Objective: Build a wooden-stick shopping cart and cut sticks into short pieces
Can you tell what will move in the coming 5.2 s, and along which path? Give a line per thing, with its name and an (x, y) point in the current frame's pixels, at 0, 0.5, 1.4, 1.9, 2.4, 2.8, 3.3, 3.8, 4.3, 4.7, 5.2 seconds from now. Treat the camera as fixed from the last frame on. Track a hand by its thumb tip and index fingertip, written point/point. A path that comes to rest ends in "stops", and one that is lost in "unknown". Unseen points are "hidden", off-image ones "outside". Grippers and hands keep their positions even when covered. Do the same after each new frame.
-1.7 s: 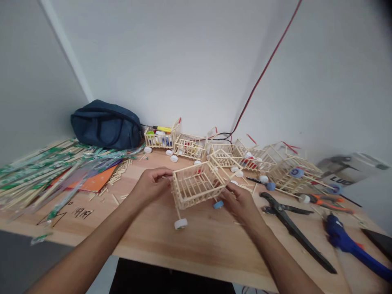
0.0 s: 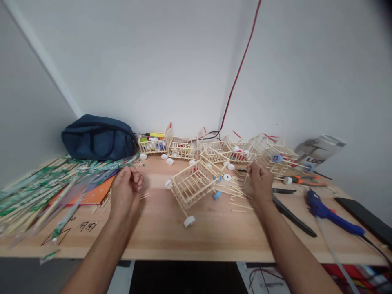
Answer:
long dark paintbrush: hidden hidden (326, 173) (326, 170) (327, 168) (335, 165) (334, 169) (351, 171) (352, 130) (282, 122) (268, 121)
left hand: (136, 164)/(136, 174) (140, 168)/(135, 164) (127, 161)/(130, 175) (121, 158)/(134, 174) (124, 158)/(136, 174) (125, 157)/(136, 175) (124, 158)/(135, 175) (126, 157)/(137, 174) (130, 135)/(144, 148) (143, 144)/(151, 156) (147, 145)/(154, 156)
right hand: (254, 162)/(249, 174) (250, 162)/(241, 163) (336, 172)/(333, 169) unknown

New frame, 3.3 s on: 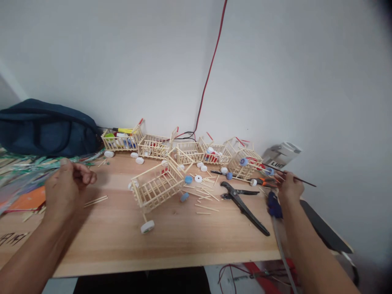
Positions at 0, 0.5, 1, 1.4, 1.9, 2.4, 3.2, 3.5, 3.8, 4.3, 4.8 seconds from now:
long dark paintbrush: (289, 174) (302, 176) (295, 140) (234, 127) (222, 125) (221, 129) (234, 127) (217, 119) (219, 122) (216, 126) (232, 130)
left hand: (69, 156)/(85, 176) (70, 155)/(86, 175) (80, 129)/(100, 145) (101, 140)/(112, 154) (107, 142)/(116, 155) stops
right hand: (286, 175)/(285, 172) (302, 177)/(298, 173) (307, 129)/(289, 140) (231, 120)/(223, 132) (212, 124)/(207, 133) (207, 129)/(204, 137) (217, 129)/(215, 140) (207, 120)/(204, 131) (208, 123)/(206, 133) (207, 124)/(204, 133) (222, 129)/(218, 139)

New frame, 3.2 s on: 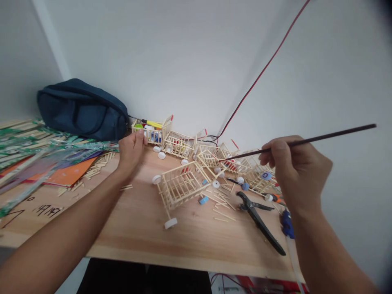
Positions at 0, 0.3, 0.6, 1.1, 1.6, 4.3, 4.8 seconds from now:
long dark paintbrush: (297, 143) (277, 132) (275, 135) (273, 138) (291, 145) hidden (352, 190)
right hand: (276, 142)/(265, 151) (263, 130)/(254, 140) (262, 134)/(253, 142) (262, 134)/(253, 142) (278, 142)/(267, 151) unknown

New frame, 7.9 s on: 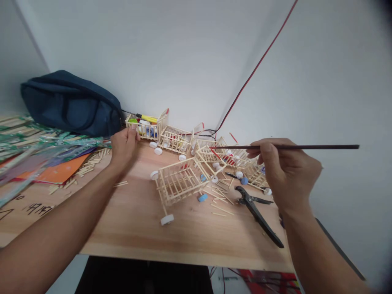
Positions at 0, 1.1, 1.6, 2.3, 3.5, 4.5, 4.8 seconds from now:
long dark paintbrush: (285, 147) (319, 163) (327, 162) (334, 161) (291, 147) (258, 148) (250, 151)
right hand: (263, 146)/(251, 150) (288, 160)/(275, 168) (301, 158)/(286, 166) (311, 156)/(292, 164) (266, 145)/(254, 153) (269, 141)/(257, 147) (260, 143)/(252, 151)

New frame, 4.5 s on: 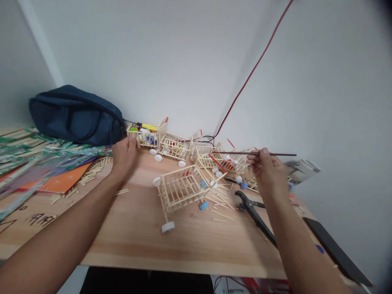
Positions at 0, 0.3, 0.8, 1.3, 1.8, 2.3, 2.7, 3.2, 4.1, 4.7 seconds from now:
long dark paintbrush: (254, 154) (247, 157) (250, 165) (245, 163) (250, 171) (258, 176) (255, 173) (245, 165) (244, 165) (252, 172)
right hand: (264, 147)/(253, 153) (256, 149)/(249, 157) (259, 156)/(255, 166) (255, 156)/(250, 165) (260, 163)/(256, 173) (266, 172)/(261, 177) (265, 165)/(262, 174) (253, 158)/(249, 167) (252, 158)/(248, 166) (260, 166)/(257, 174)

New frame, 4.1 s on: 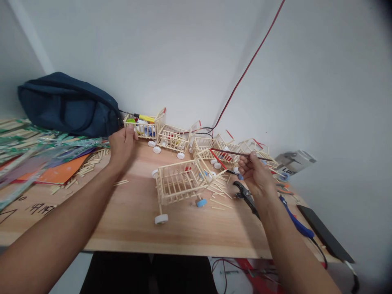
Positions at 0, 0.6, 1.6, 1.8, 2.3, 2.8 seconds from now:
long dark paintbrush: (242, 154) (250, 162) (255, 156) (262, 162) (371, 198) (316, 187)
right hand: (250, 148)/(246, 156) (258, 154)/(255, 163) (266, 151)/(256, 156) (274, 157)/(264, 162) (370, 192)/(358, 191) (320, 184)/(308, 183)

